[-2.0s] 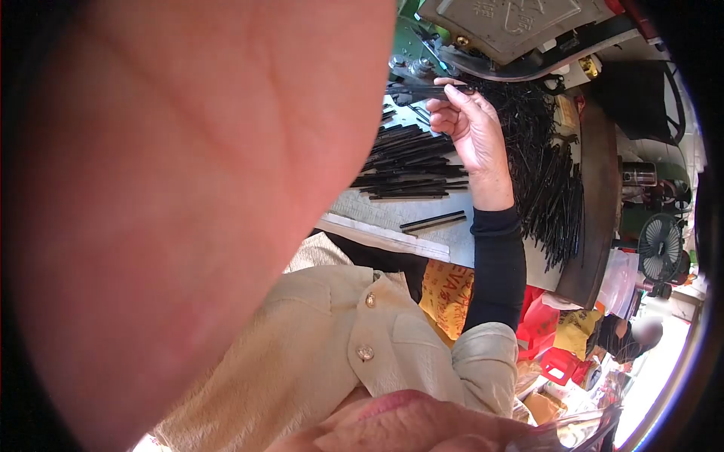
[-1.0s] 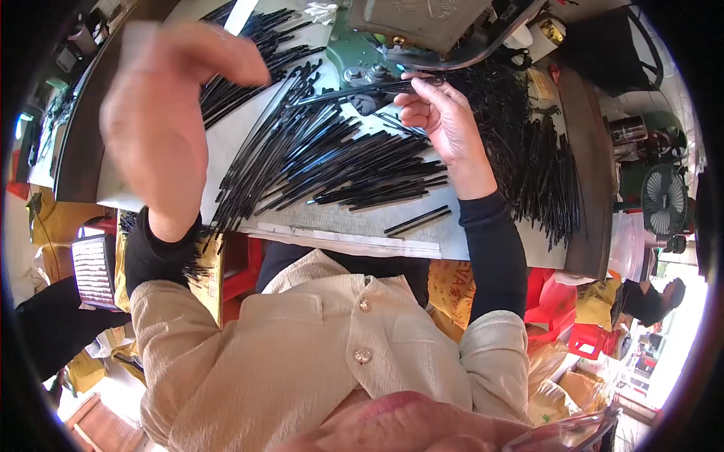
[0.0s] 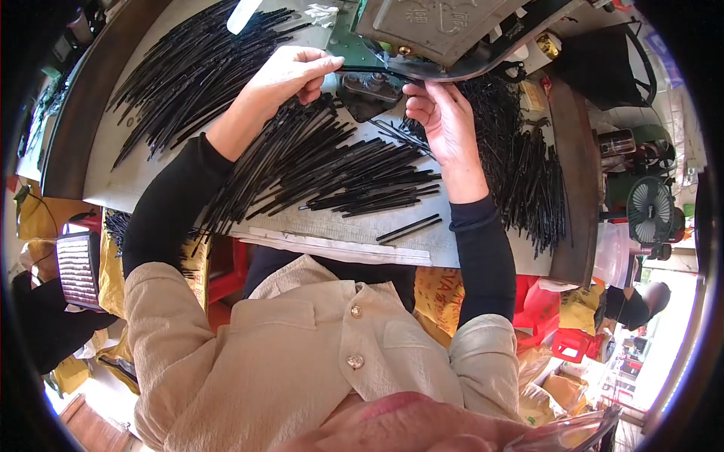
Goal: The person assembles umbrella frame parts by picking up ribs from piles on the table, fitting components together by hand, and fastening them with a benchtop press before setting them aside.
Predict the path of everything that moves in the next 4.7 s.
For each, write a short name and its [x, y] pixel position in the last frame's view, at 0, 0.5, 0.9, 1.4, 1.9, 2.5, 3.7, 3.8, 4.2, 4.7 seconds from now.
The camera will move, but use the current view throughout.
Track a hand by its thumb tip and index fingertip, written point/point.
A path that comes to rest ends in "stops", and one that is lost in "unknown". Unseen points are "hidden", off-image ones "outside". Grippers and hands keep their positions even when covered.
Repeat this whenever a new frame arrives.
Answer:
black folding umbrella rib assembly: [376, 70] [376, 72] [375, 70] [374, 106] [384, 150] [375, 159] [387, 144] stops
left hand: [343, 61]/[330, 77] [345, 62]/[337, 73] [341, 60]/[332, 76] [346, 88]/[331, 94] [300, 112]/[296, 104] [342, 92]/[345, 95] [373, 71]/[378, 66] [374, 70]/[379, 67] [374, 70]/[364, 85] [376, 79]/[376, 89]
right hand: [435, 81]/[422, 80] [433, 81]/[422, 82] [437, 81]/[424, 78] [390, 122]/[390, 111] [377, 139]/[368, 130] [367, 142]/[357, 131] [386, 117]/[372, 109] [386, 117]/[372, 109] [385, 113]/[376, 112] [384, 108]/[379, 105]

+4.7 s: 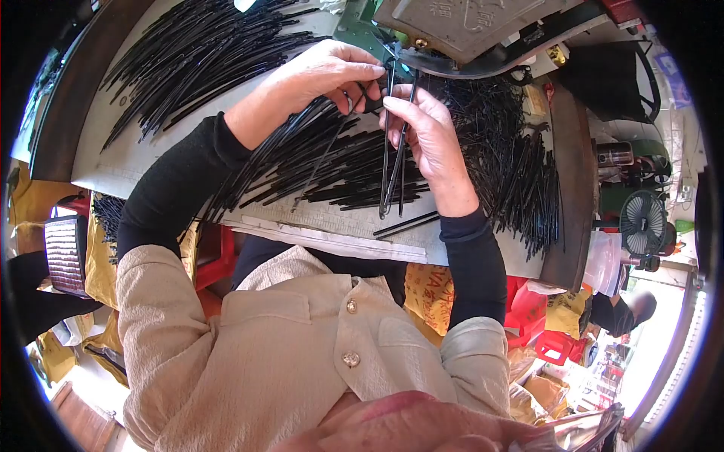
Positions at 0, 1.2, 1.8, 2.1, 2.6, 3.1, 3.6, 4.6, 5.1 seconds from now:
short black umbrella strut: hidden hidden hidden hidden hidden hidden [368, 95] [376, 70] [377, 65]
thin black umbrella rib with wire: hidden hidden hidden hidden hidden [459, 139] [410, 128] [400, 98] [398, 91]
left hand: [387, 70]/[384, 80] [395, 68]/[376, 85] [349, 127]/[336, 113] [343, 130]/[338, 120] [357, 108]/[357, 98] [357, 99]/[362, 91] [359, 100]/[355, 95] [368, 73]/[367, 74] [366, 68]/[367, 69]
right hand: [393, 99]/[387, 97] [388, 94]/[379, 99] [529, 158]/[537, 149] [465, 156]/[466, 138] [455, 130]/[455, 122] [471, 142]/[472, 141] [424, 140]/[414, 126] [406, 106]/[395, 97] [406, 102]/[394, 93]

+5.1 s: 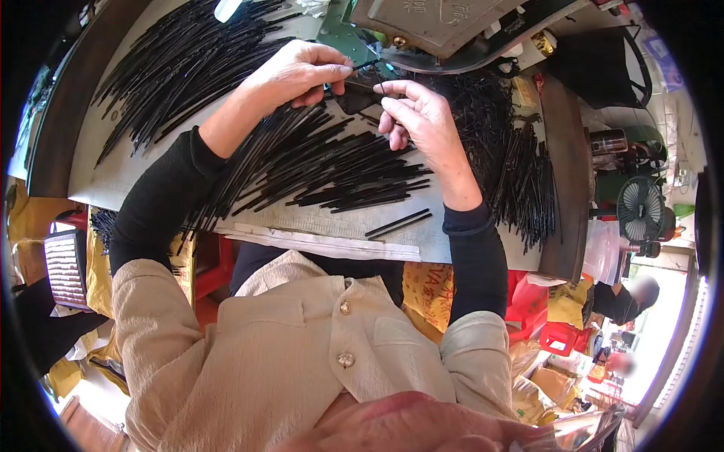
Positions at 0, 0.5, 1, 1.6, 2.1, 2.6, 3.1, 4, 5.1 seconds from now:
short black umbrella strut: [360, 67] [357, 68] [363, 77] [423, 133] [411, 142] [406, 158] [405, 154] hidden [369, 94]
thin black umbrella rib with wire: [382, 90] [387, 79] [414, 76] [399, 81] [380, 95] [376, 88] [377, 84] hidden [382, 86]
long black umbrella rib: hidden hidden hidden hidden [253, 116] [284, 128] [290, 120] [292, 121] [312, 114]
left hand: [349, 70]/[351, 71] [351, 73]/[354, 75] [363, 79]/[367, 89] [266, 54]/[265, 41] [287, 56]/[291, 43] [347, 75]/[350, 71] [351, 68]/[354, 68] [356, 67]/[357, 67] [359, 98]/[349, 106]
right hand: [390, 101]/[379, 93] [402, 93]/[391, 82] [438, 83]/[427, 69] [419, 81]/[403, 79] [397, 87]/[381, 89] [373, 102]/[362, 98] [374, 98]/[362, 93] unknown

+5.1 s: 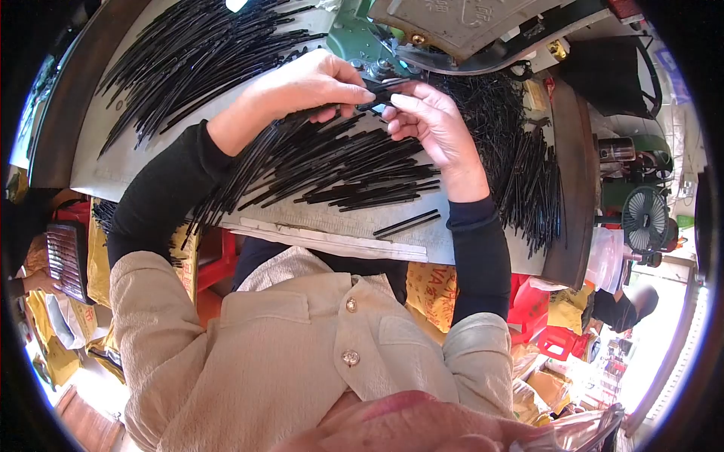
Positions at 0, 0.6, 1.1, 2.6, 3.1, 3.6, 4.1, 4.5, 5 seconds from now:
thin black umbrella rib with wire: [396, 84] [402, 83] [411, 84] hidden hidden hidden hidden hidden hidden
long black umbrella rib: [322, 108] [341, 95] [364, 91] [381, 59] [384, 57] [385, 58] [387, 57] [388, 59] [394, 62]
left hand: [372, 95]/[361, 103] [372, 91]/[358, 104] [379, 93]/[361, 103] [365, 56]/[361, 68] unknown
right hand: [401, 95]/[388, 90] [408, 95]/[395, 86] [416, 88]/[401, 81] [433, 71]/[428, 69] [435, 71]/[429, 68] [434, 70]/[429, 68] [436, 72]/[432, 69] [434, 71]/[429, 70] [444, 74]/[437, 64]

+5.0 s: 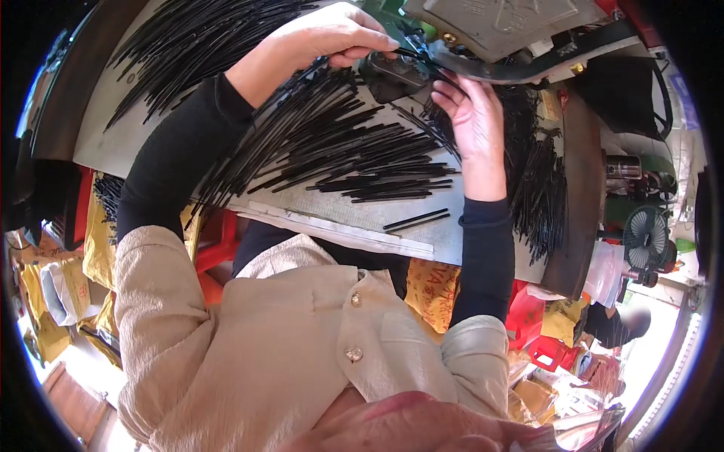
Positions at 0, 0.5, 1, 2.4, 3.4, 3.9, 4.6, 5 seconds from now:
long black umbrella rib: [419, 59] [419, 98] [404, 138] [403, 139] [392, 134] [410, 137] stops
left hand: [397, 46]/[384, 55] [368, 70]/[354, 65] [344, 66]/[340, 62] [399, 58]/[406, 56] [405, 55]/[399, 59] [408, 57]/[402, 67] [408, 66]/[398, 84] [408, 65]/[397, 84]
right hand: [467, 75]/[460, 65] [418, 109]/[418, 97] [402, 127]/[395, 106] [407, 118]/[395, 99] [403, 109]/[393, 94] [415, 100]/[409, 95] [413, 92]/[407, 87] [414, 91]/[406, 87]

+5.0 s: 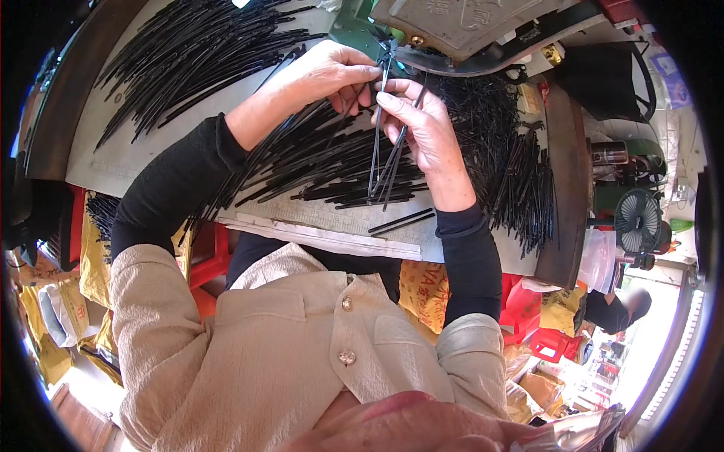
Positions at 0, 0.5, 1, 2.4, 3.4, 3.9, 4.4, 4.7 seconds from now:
short black umbrella strut: hidden hidden hidden hidden [357, 134] [367, 111] [380, 102] [382, 106]
thin black umbrella rib with wire: hidden hidden hidden hidden [407, 116] [395, 116] [398, 106] [399, 99]
left hand: [381, 70]/[372, 90] [383, 68]/[370, 89] [381, 67]/[364, 88] [363, 137]/[360, 124] [350, 131]/[343, 125] [355, 118]/[349, 110] [369, 110]/[366, 100] [369, 116]/[369, 105]
right hand: [388, 95]/[381, 92] [389, 95]/[381, 91] [388, 92]/[382, 95] [490, 134]/[498, 125] [417, 127]/[414, 119] [400, 126]/[394, 120] [400, 115]/[394, 109] [403, 105]/[398, 104]

